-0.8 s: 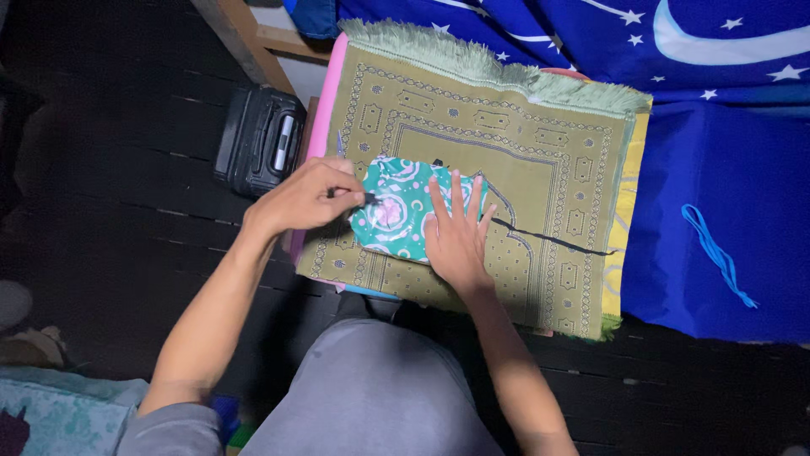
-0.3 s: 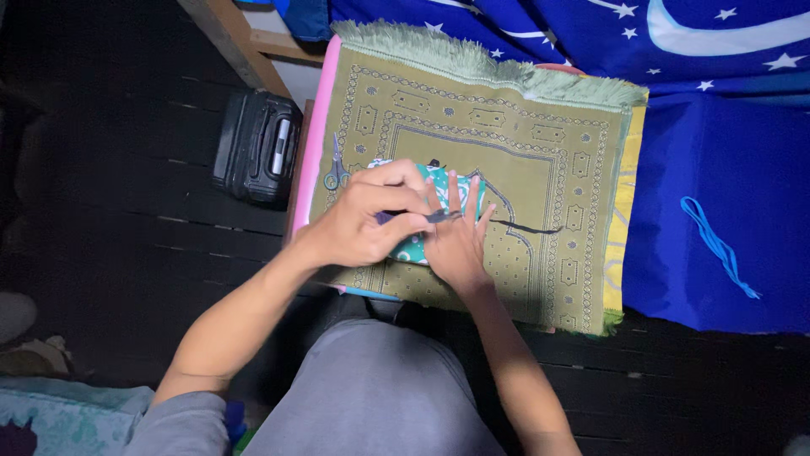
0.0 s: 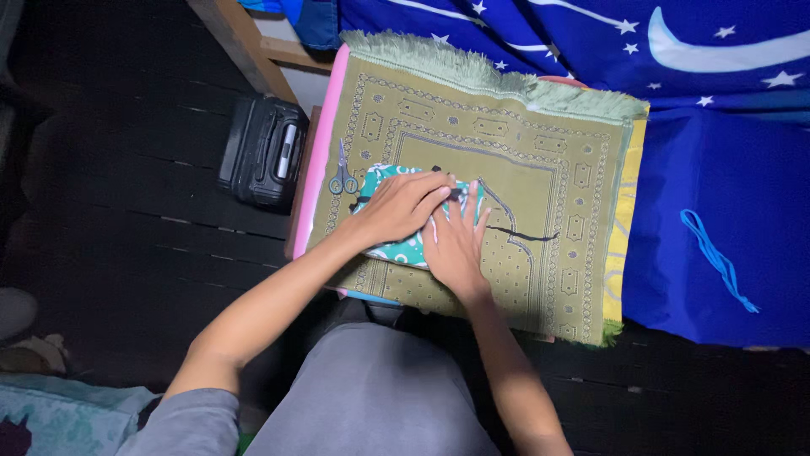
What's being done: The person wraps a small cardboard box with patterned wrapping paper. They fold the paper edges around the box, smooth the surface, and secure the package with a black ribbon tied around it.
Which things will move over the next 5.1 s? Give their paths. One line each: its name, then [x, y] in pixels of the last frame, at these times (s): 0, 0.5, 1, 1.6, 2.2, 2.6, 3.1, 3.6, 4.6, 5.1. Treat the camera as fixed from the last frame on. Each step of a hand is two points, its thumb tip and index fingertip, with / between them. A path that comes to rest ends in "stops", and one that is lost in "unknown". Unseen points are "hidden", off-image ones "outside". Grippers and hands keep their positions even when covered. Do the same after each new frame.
black ribbon: [453, 196] [447, 188] [451, 188] [455, 190] [440, 198] [441, 195] [440, 208] [449, 222] [446, 204] [438, 215]
left hand: [446, 189]/[453, 181] [431, 182]/[433, 180] [433, 180]/[435, 178] [436, 177]/[437, 174] [442, 224]/[440, 194] [441, 199]/[434, 194] [428, 202]/[438, 195] [445, 230]/[449, 219] [445, 208]/[440, 202] [424, 217]/[433, 208]
right hand: [427, 222]/[435, 188] [490, 215]/[486, 222] [490, 215]/[484, 223] [477, 203]/[468, 192] [455, 197]/[469, 184] [454, 203]/[461, 190] [449, 212]/[448, 200] [449, 220]/[446, 199] [445, 214]/[472, 190] [432, 223]/[444, 219]

